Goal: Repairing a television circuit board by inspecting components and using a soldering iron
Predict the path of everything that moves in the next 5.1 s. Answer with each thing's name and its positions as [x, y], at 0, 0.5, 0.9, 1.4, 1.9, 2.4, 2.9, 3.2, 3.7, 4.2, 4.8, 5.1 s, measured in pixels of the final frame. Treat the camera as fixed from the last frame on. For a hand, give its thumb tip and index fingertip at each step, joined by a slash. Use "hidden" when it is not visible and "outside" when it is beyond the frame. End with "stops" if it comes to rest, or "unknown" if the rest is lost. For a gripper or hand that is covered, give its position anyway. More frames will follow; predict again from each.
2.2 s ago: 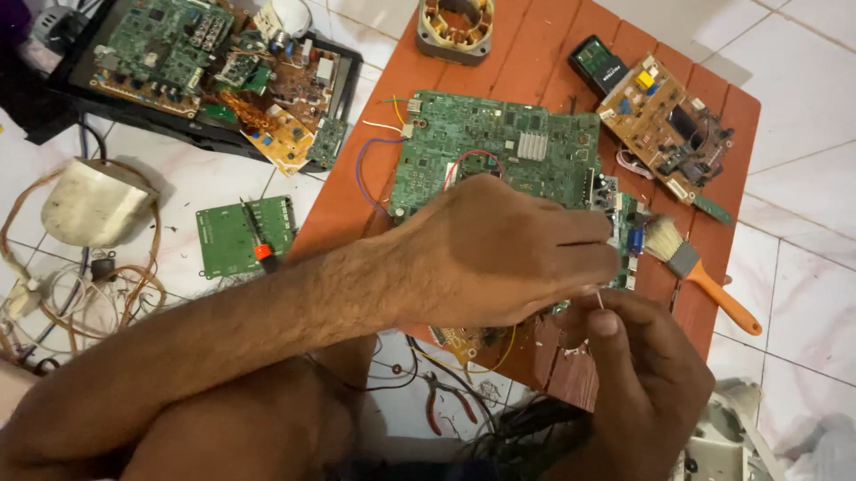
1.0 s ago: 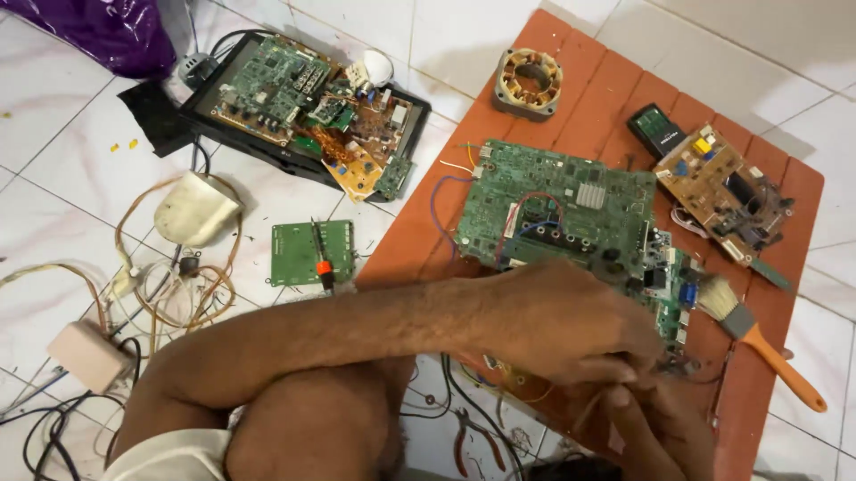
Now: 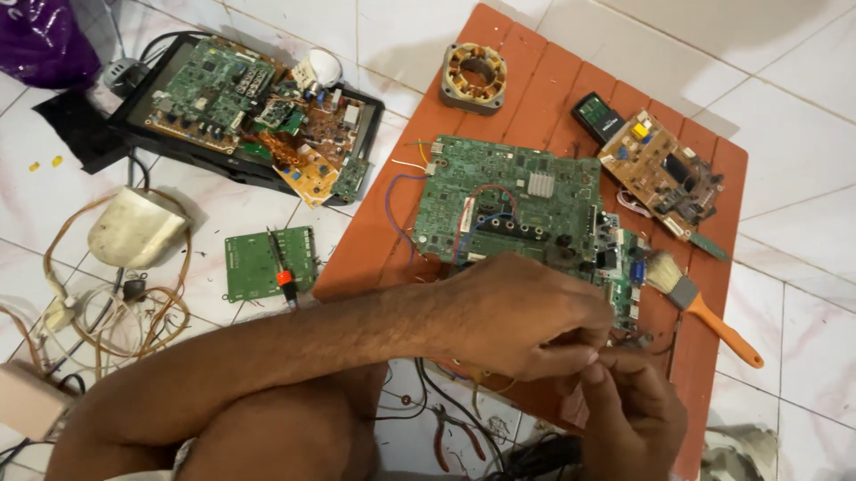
thin white wire: [578, 359] [588, 345] [580, 360] [585, 381] hidden hidden hidden hidden hidden hidden hidden hidden
left hand: [588, 357]/[583, 341] [580, 344]/[561, 339] [597, 329]/[618, 319] [599, 351]/[605, 340] [595, 359]/[597, 346] [599, 366]/[597, 350] [594, 356]/[566, 353] [618, 350]/[636, 340] [601, 329]/[636, 349] [588, 361]/[603, 349] [604, 374]/[647, 345] [599, 354]/[655, 354]
right hand: [590, 363]/[590, 366] [582, 358]/[592, 355] [595, 360]/[600, 362] [608, 371]/[606, 369] [602, 366]/[587, 375] [599, 354]/[597, 362] [602, 374]/[591, 385] [624, 366]/[623, 371] [614, 369]/[617, 377] [600, 352]/[609, 358] [606, 359]/[599, 377] [598, 362]/[606, 366]

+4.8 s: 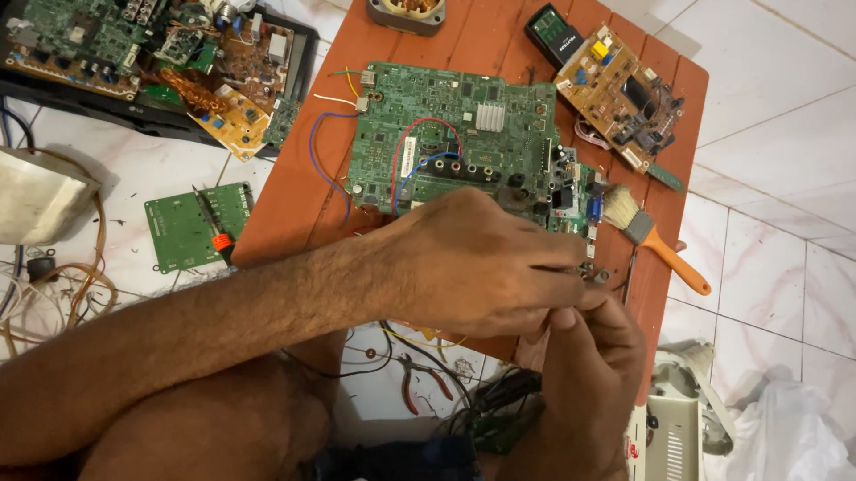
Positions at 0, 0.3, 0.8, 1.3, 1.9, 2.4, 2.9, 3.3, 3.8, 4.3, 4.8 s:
thin white wire: hidden hidden [530, 305] [531, 318] [543, 327] [541, 304] [538, 282] [525, 322] [519, 335] [525, 323] [520, 333]
left hand: [555, 320]/[600, 287] [550, 300]/[607, 297] [531, 258]/[518, 270] [554, 297]/[540, 286] [551, 278]/[546, 283] [553, 290]/[542, 286] [545, 254]/[529, 267] [543, 264]/[550, 280] [544, 299]/[550, 293] [551, 285]/[568, 277] [552, 297]/[541, 285]
right hand: [558, 303]/[551, 323] [550, 307]/[559, 311] [556, 290]/[558, 301] [553, 295]/[558, 305] [561, 304]/[537, 318] [543, 303]/[546, 310] [546, 286]/[546, 295] [558, 302]/[559, 309] [549, 295]/[552, 308] [553, 295]/[556, 303] [543, 297]/[545, 307]

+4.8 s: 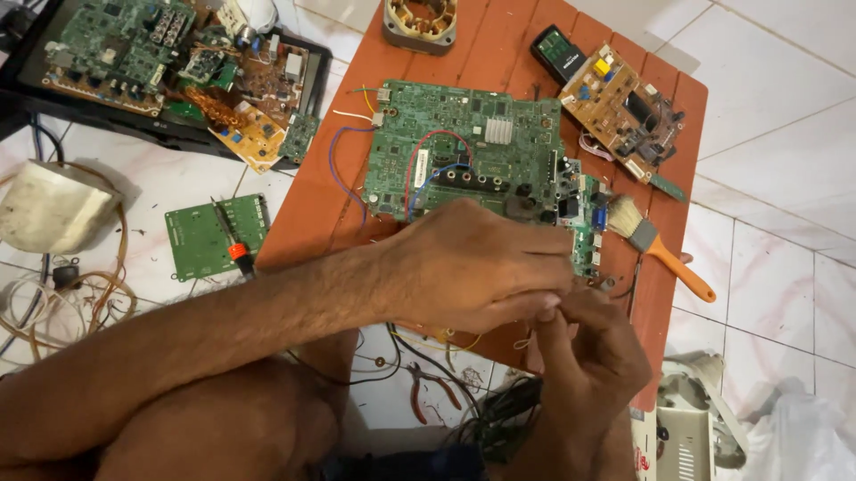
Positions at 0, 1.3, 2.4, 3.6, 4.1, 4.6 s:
large green TV mainboard: [464, 154] [464, 154] [461, 168] [503, 176] [514, 188] [520, 192]
thin white wire: [527, 337] [535, 283] [534, 278] [537, 282] stops
left hand: [557, 302]/[547, 290] [527, 279]/[493, 293] [514, 118]/[490, 96] [559, 137]/[553, 107] [555, 144]/[556, 100] [551, 143]/[566, 115]
right hand: [549, 303]/[551, 312] [540, 302]/[534, 310] [559, 292]/[558, 280] [552, 291]/[560, 291] [540, 293]/[548, 291] [540, 293]/[545, 296]

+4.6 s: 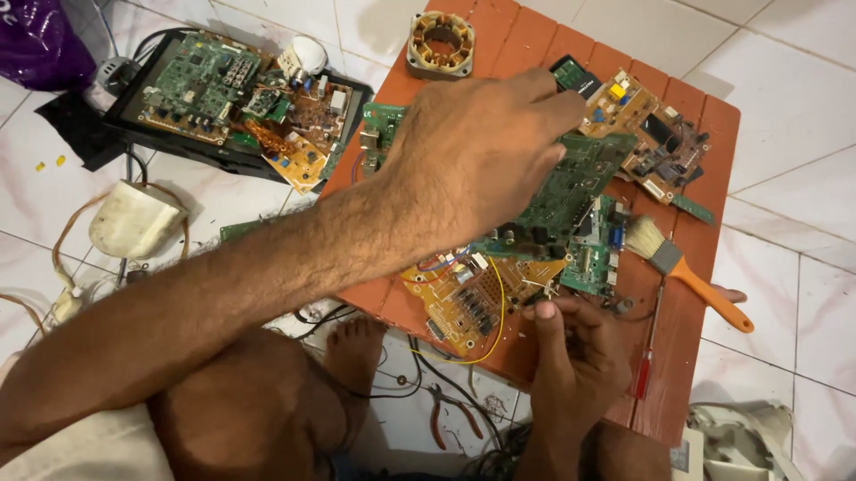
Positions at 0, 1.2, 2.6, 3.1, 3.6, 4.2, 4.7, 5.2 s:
left hand: [549, 150]/[560, 123] [552, 150]/[542, 136] [548, 139]/[537, 142] [554, 140]/[539, 142] [553, 139]/[536, 146] [553, 132]/[531, 146] [552, 134]/[531, 146] [542, 133]/[532, 146]

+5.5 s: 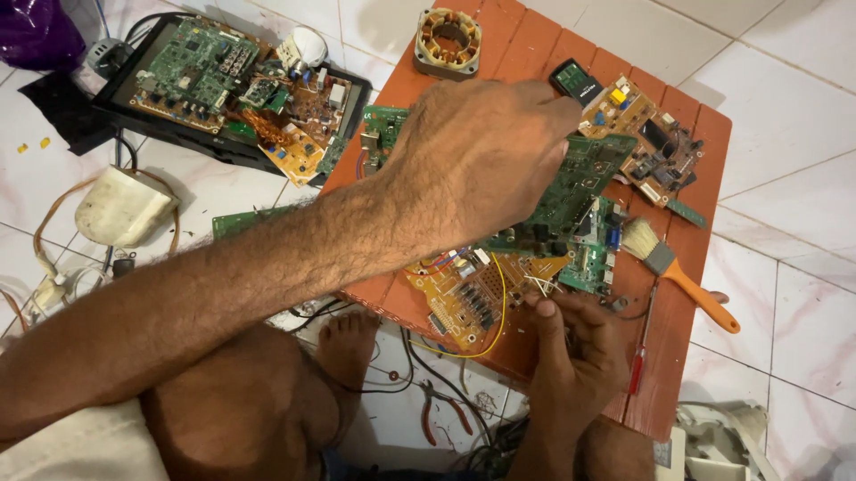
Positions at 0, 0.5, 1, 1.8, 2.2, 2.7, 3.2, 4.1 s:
left hand: [553, 129]/[542, 137] [555, 131]/[541, 139] [553, 132]/[542, 142] [550, 131]/[539, 146] [545, 133]/[541, 142] [538, 129]/[542, 140] [536, 133]/[543, 140] [535, 138]/[540, 145]

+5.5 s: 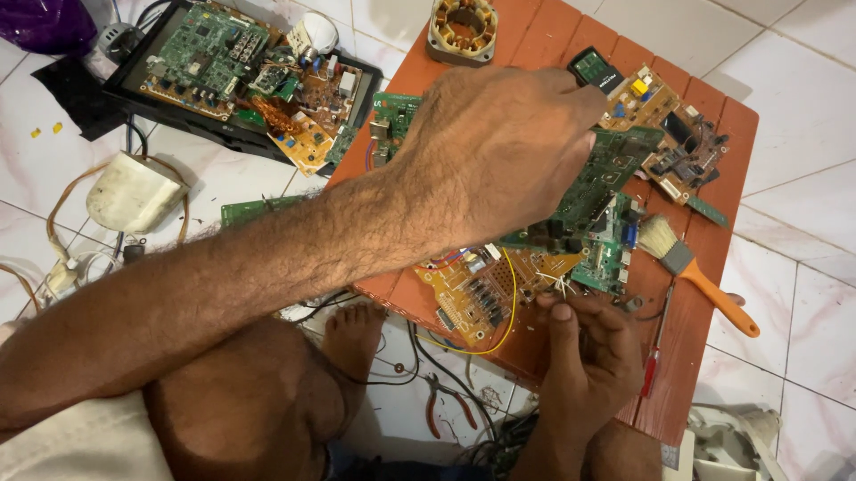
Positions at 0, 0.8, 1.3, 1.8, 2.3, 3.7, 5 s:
thin white wire: [560, 286] [561, 285] [560, 286] [559, 285] [559, 285] [561, 291] [552, 269]
right hand: [565, 302]/[570, 306] [565, 304]/[574, 307] [565, 304]/[573, 307] [564, 304]/[572, 307] [564, 304]/[570, 306] [571, 312]/[580, 308] [552, 280]/[559, 282]

